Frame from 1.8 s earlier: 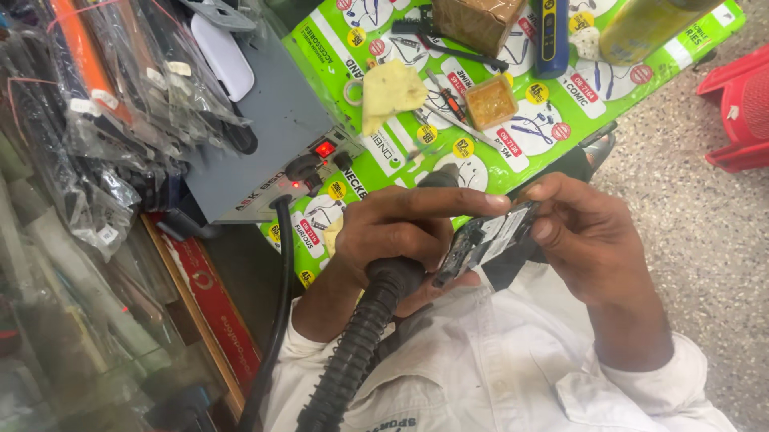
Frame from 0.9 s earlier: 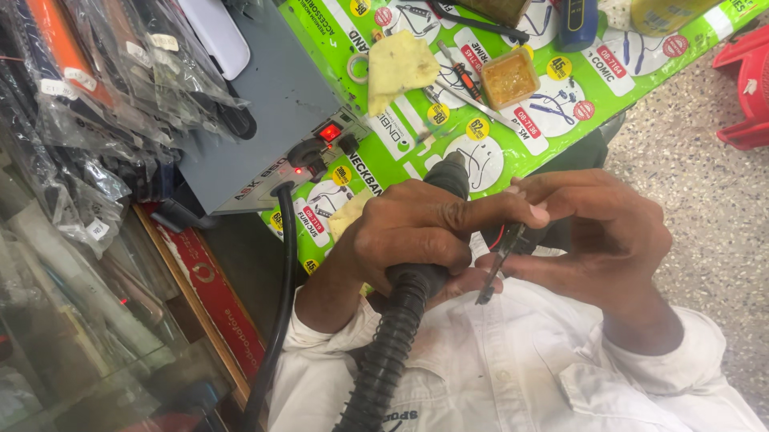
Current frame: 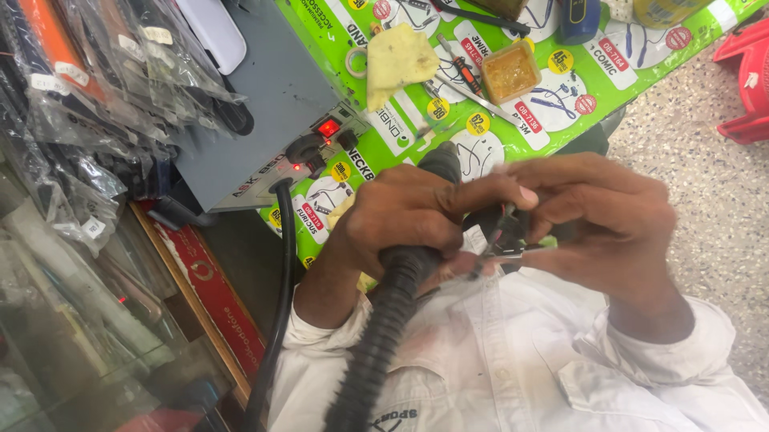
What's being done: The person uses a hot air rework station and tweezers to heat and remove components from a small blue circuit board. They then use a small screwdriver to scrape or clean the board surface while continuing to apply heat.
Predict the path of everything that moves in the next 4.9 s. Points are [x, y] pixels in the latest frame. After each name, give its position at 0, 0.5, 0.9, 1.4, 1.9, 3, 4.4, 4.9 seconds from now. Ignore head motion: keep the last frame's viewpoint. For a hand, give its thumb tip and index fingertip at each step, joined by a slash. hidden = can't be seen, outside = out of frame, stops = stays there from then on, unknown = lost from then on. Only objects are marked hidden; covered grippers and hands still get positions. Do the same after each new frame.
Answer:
black hot air gun: [423, 210] [345, 215] [347, 209] [371, 192] [324, 203] [303, 99] hidden hidden
blue circuit board with round speaker: [499, 234] [439, 192] [448, 191] [587, 133] [487, 147] [454, 137] stops
metal shield cover with white label: [514, 252] [567, 89] [549, 97] [554, 96] stops
left hand: [485, 263]/[443, 248] [411, 250]/[388, 216] [416, 240]/[390, 212] [400, 264]/[365, 228] [301, 285]/[281, 253] [292, 83]/[290, 97] unknown
right hand: [504, 246]/[540, 217] [540, 98]/[569, 72] [543, 120]/[560, 89] [655, 133]/[663, 120] [513, 136]/[515, 121] [556, 124]/[556, 115] [348, 160]/[348, 136] [322, 191]/[334, 179]

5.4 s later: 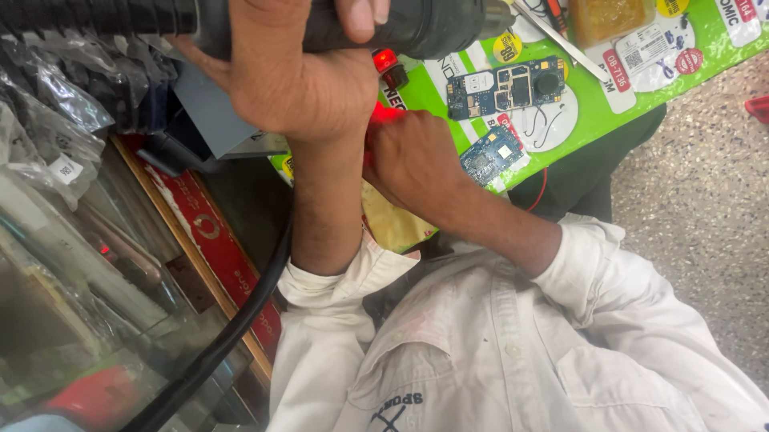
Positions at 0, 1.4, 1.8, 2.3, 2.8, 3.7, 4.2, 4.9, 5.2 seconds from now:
black hot air gun: [361, 22] outside outside outside outside outside outside outside outside
blue circuit board with round speaker: [506, 89] [532, 65] [537, 58] [574, 8] stops
right hand: [358, 159]/[388, 155] [566, 91]/[572, 68] [563, 92]/[585, 72] [621, 71]/[628, 61] [635, 68]/[641, 68] [638, 63]/[643, 61] [641, 61]/[645, 59] [700, 74]/[682, 68] [691, 76]/[675, 72]

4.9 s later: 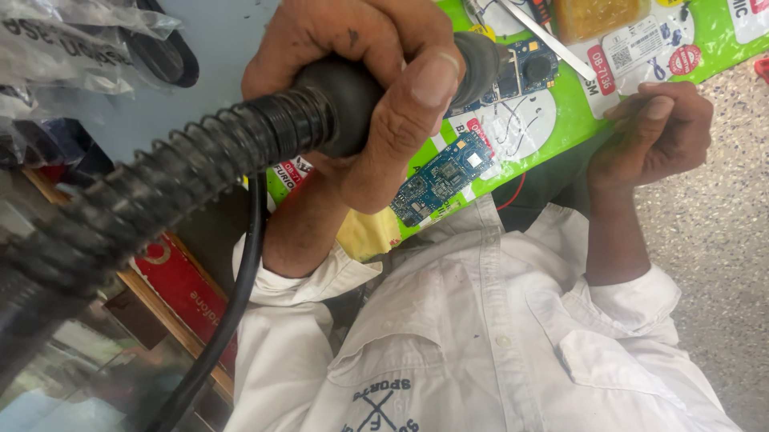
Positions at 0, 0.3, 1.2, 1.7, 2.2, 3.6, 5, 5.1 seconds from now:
metal tweezers: [549, 41] [549, 41] [549, 41] [688, 93] [677, 128] [689, 127] [680, 143] [678, 140]
left hand: [436, 63]/[399, 77] [442, 63]/[406, 83] [437, 58]/[402, 78] [436, 51]/[404, 82] [442, 51]/[416, 67] [443, 50]/[418, 65] [448, 47]/[437, 74] [452, 45]/[437, 74]
right hand: [666, 106]/[651, 92] [656, 107]/[644, 95] [576, 85]/[596, 82] [759, 116]/[736, 97] [744, 117]/[720, 118] [675, 115]/[705, 117] [641, 137]/[697, 129] [634, 129]/[685, 125]

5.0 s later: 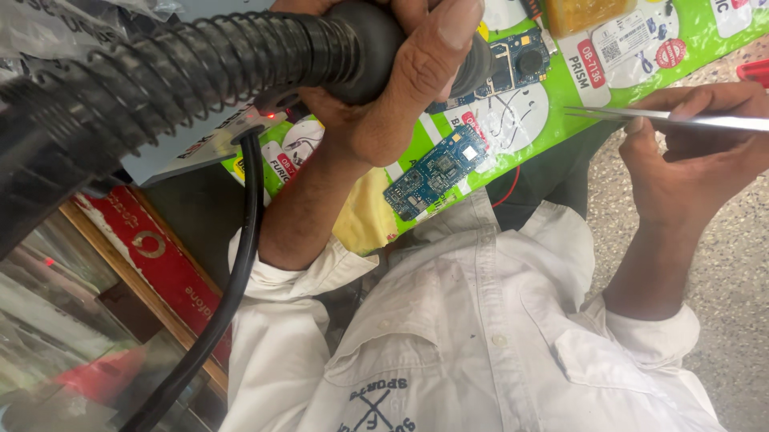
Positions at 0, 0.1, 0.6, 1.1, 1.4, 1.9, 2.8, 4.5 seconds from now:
blue circuit board with round speaker: [499, 67] [499, 67] [499, 67] [499, 67] [499, 67] [493, 82] [470, 145] [470, 145]
small blue circuit board: [435, 172] [435, 172] [435, 172] [435, 172] [435, 172] [435, 172] [444, 199] [442, 200]
metal tweezers: [673, 116] [671, 114] [668, 107] [661, 66] [643, 27] [632, 60] [561, 215] [536, 226]
left hand: [448, 21]/[438, 48] [452, 19]/[438, 48] [459, 12]/[440, 44] [454, 18]/[424, 51] [457, 6]/[415, 27] [450, 4]/[413, 32] [429, 46]/[434, 63] unknown
right hand: [633, 125]/[687, 116] [626, 118]/[676, 113] [619, 124]/[661, 111] [609, 69]/[642, 63] [568, 54]/[595, 34] [570, 79]/[596, 66] [565, 204]/[571, 199] [555, 202]/[549, 200]

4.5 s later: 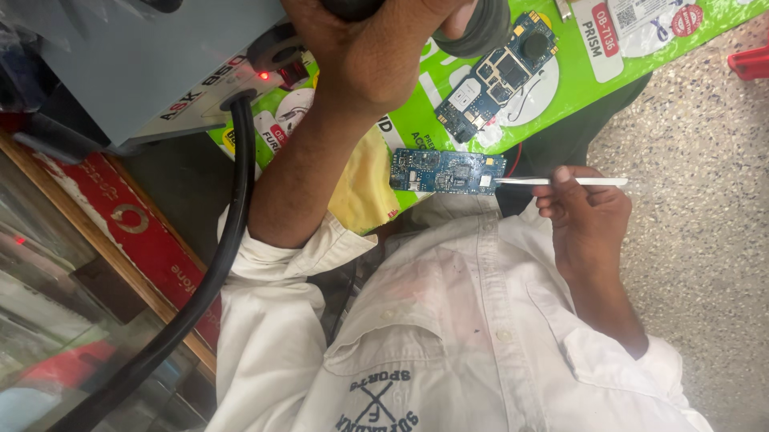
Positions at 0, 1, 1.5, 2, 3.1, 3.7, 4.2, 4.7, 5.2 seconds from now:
black hot air gun: hidden hidden outside hidden [440, 16] [434, 10] [436, 12] [433, 12] [435, 6]
small blue circuit board: [447, 172] [431, 167] [383, 127] stops
metal tweezers: [560, 181] [557, 172] [475, 116] [681, 59] [695, 90] [684, 100] [679, 100] [674, 97] [676, 84]
right hand: [565, 174]/[557, 173] [553, 161]/[547, 164] [455, 109]/[466, 100] [659, 61]/[702, 56] [682, 96]/[731, 86] [646, 117]/[729, 93] [635, 118]/[732, 93] [632, 111]/[693, 92] [629, 90]/[698, 73]

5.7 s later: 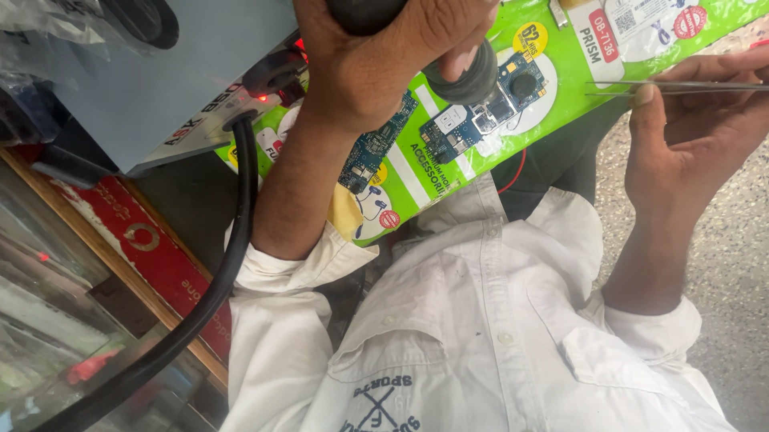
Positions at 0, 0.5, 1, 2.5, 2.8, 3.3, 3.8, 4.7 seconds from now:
black hot air gun: [417, 38] [427, 66] [438, 121] [424, 91] [423, 74] [418, 74] [423, 71] [420, 67]
metal tweezers: [679, 86] [688, 91] [694, 93] [688, 92] [690, 90] [689, 90] [690, 89] [672, 73]
left hand: outside/[480, 25] [504, 93]/[437, 90] [519, 173]/[455, 145] [502, 134]/[449, 121] [495, 105]/[439, 84] [495, 99]/[431, 93] [501, 96]/[434, 97] [509, 92]/[442, 101]
right hand: [642, 106]/[712, 76] [638, 114]/[695, 91] [637, 109]/[690, 93] [639, 107]/[694, 90] [641, 105]/[695, 89] [640, 101]/[694, 89] [641, 104]/[694, 89] [627, 87]/[673, 69]

